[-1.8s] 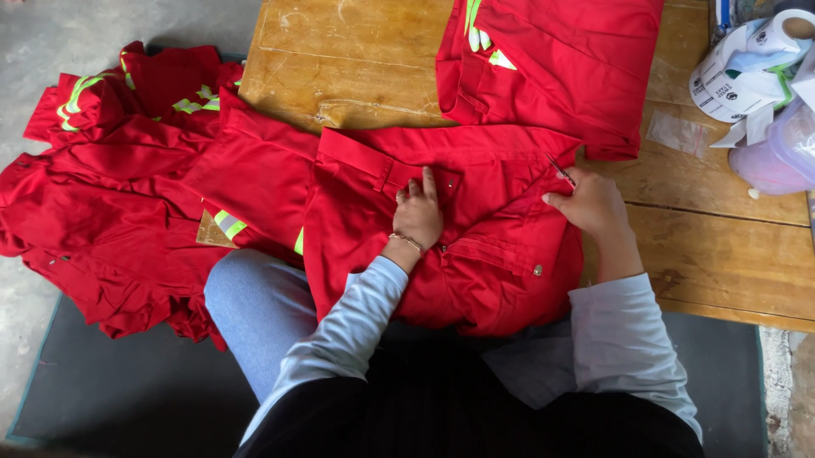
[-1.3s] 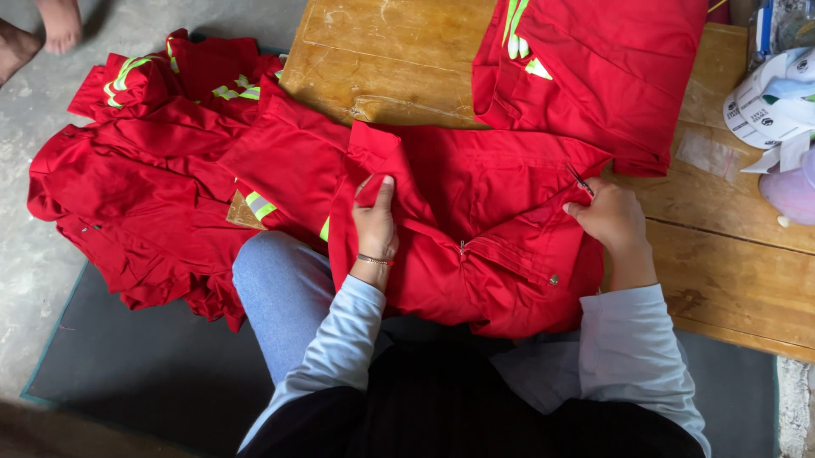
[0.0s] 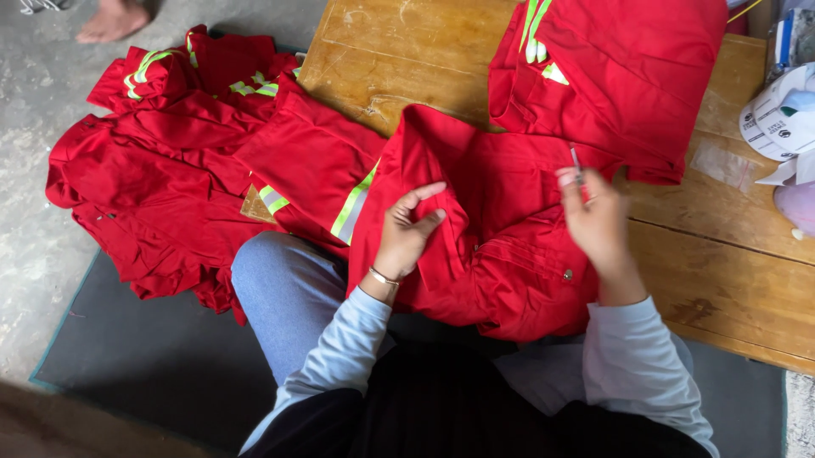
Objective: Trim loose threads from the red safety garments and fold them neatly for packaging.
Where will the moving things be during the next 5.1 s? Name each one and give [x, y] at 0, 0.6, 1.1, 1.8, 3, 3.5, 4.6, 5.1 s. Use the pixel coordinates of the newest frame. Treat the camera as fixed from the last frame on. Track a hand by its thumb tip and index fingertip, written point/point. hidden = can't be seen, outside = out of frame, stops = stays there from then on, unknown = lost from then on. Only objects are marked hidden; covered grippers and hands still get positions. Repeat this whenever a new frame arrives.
thread snips with red and green handles: [578, 172] [501, 202] [504, 206] [558, 170] [507, 190] [553, 183] [507, 197] [503, 200]
left hand: [444, 213]/[438, 178] [454, 212]/[448, 205] [425, 191]/[434, 206] [395, 204]/[393, 204] [451, 157]/[449, 154] [501, 204]/[497, 192] [469, 197]/[470, 175] [468, 201]/[470, 181]
right hand: [565, 182]/[566, 178] [467, 221]/[471, 211] [471, 218]/[473, 209] [534, 178]/[534, 187] [493, 191]/[494, 189] [525, 185]/[527, 168] [501, 209]/[511, 190] [497, 208]/[508, 194]

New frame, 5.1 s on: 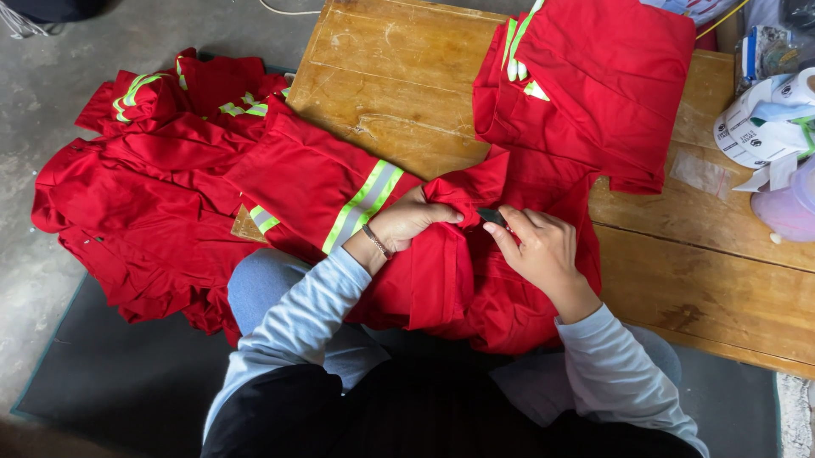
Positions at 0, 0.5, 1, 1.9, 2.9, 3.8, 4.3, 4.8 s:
thread snips with red and green handles: [494, 218] [494, 215] [510, 202] [480, 221] stops
left hand: [461, 219]/[462, 199] [464, 234]/[468, 202] [461, 224]/[465, 201] [445, 206]/[447, 189] stops
right hand: [488, 226]/[499, 211] [469, 220]/[485, 199] [469, 214]/[489, 182] [478, 232]/[480, 210] [475, 230]/[477, 212] stops

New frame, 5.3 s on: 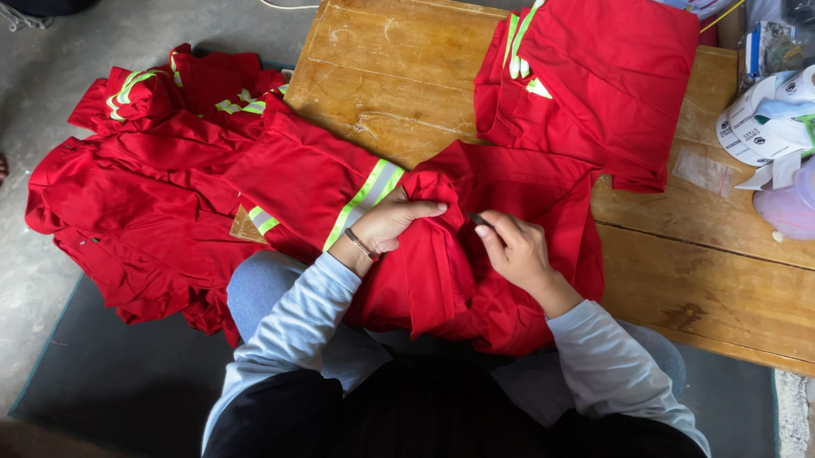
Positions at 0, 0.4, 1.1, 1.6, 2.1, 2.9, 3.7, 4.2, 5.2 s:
thread snips with red and green handles: [481, 221] [589, 185] [615, 193] [602, 195] [621, 199] [594, 208] [580, 223] [565, 213] [573, 210]
left hand: [447, 206]/[448, 188] [401, 178]/[397, 159] [370, 179]/[354, 154] [357, 154]/[359, 136] [502, 246]/[492, 202] [484, 199]/[483, 198] [539, 236]/[535, 235] [524, 230]/[528, 230] [523, 220]/[522, 215]
right hand: [483, 226]/[484, 214] [565, 195]/[591, 176] [607, 193]/[657, 175] [575, 194]/[576, 190] [594, 200]/[609, 187] [576, 213]/[587, 194] [553, 235]/[552, 218] [542, 221]/[544, 204] [551, 214]/[559, 192]

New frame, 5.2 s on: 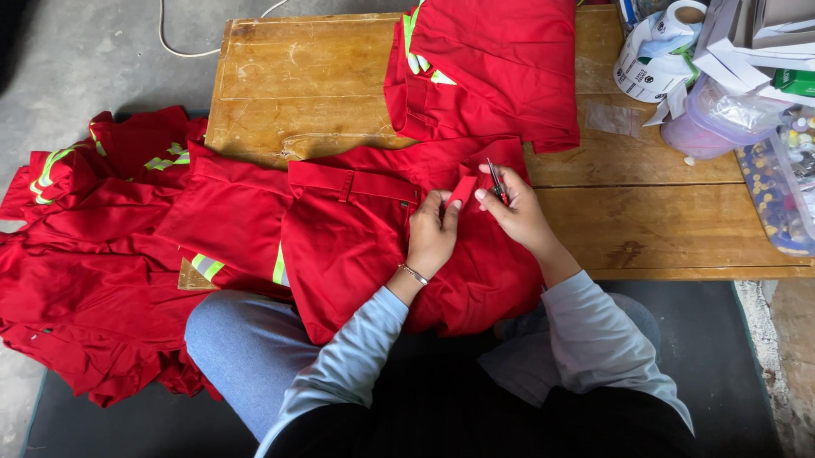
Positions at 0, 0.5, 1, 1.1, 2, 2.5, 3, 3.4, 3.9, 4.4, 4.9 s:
thread snips with red and green handles: [497, 183] [491, 188] [527, 188] [525, 188] [537, 180] [531, 179] [528, 174] [516, 192] [509, 182] [508, 180] [521, 172]
left hand: [456, 204]/[454, 199] [420, 193]/[415, 181] [417, 206]/[402, 181] [437, 207]/[429, 183] [471, 217]/[458, 197] [467, 218]/[456, 195] [463, 216]/[459, 211] [461, 211]/[453, 199] [460, 206]/[450, 209] [455, 197]/[450, 204] [447, 203]/[443, 216]
right hand: [478, 192]/[481, 169] [477, 194]/[476, 180] [517, 196]/[528, 184] [512, 198]/[519, 183] [528, 183]/[531, 178] [524, 180]/[530, 178] [522, 179]/[527, 174] [494, 185]/[502, 165] [490, 176]/[497, 174] [490, 174]/[497, 174] [497, 186]/[500, 177]

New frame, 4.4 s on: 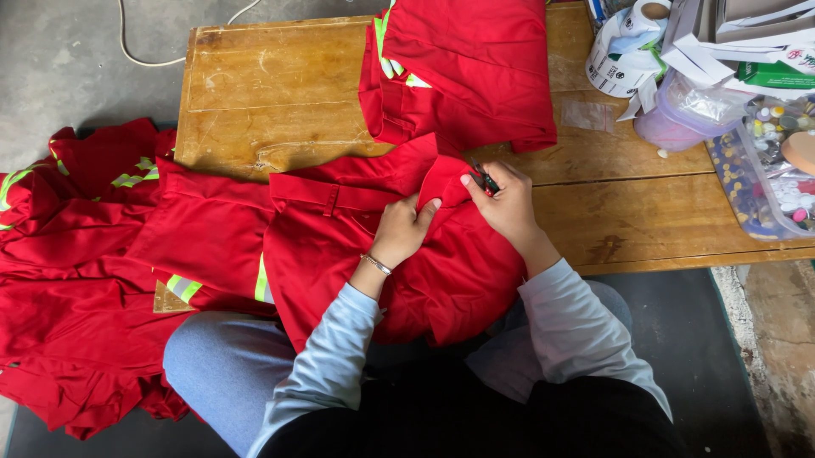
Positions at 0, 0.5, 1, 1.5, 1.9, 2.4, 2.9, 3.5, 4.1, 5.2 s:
thread snips with red and green handles: [486, 181] [499, 172] [485, 200] [482, 182] [512, 193] [500, 192] [488, 169] [535, 145] [494, 156] [516, 162]
left hand: [436, 201]/[431, 207] [428, 207]/[425, 220] [435, 197]/[444, 189] [430, 232]/[426, 195] [429, 235]/[424, 198] [433, 235]/[431, 202] [440, 226]/[436, 204] [445, 266]/[434, 213] [387, 195]/[376, 170] [394, 211]/[365, 194]
right hand: [468, 176]/[476, 175] [477, 187]/[479, 178] [461, 216]/[457, 206] [468, 181]/[467, 157] [522, 154]/[519, 161] [505, 160]/[503, 163] [461, 192]/[456, 168] [503, 153]/[516, 130] [492, 161]/[492, 135] [507, 169]/[521, 174]

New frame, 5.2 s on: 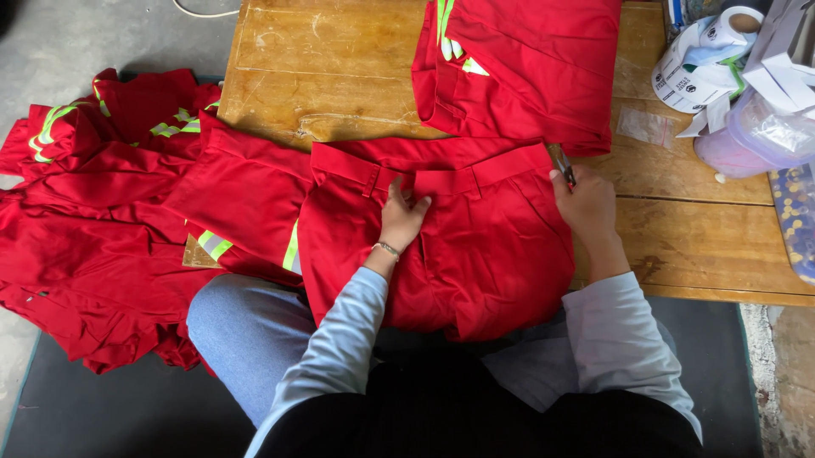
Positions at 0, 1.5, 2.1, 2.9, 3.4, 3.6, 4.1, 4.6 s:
red safety trousers with reflective stripes: [392, 229] [391, 236] [387, 240] [383, 192] [385, 206] [387, 180] [371, 195] [369, 200]
thread snips with red and green handles: [563, 168] [530, 218] [550, 192] [608, 92] [590, 119] [562, 247] [501, 210] [430, 176]
left hand: [428, 201]/[400, 179] [392, 205]/[398, 187] [372, 194]/[361, 183] [347, 82]/[358, 73] [444, 209]/[460, 233] [456, 110]/[474, 137] [424, 180]/[430, 178] [469, 240]/[452, 211]
right hand: [552, 174]/[565, 181] [523, 243]/[537, 246] [523, 213]/[523, 211] [573, 80]/[584, 78] [561, 113]/[569, 115] [521, 227]/[525, 223] [474, 222]/[468, 203] [410, 181]/[409, 153]

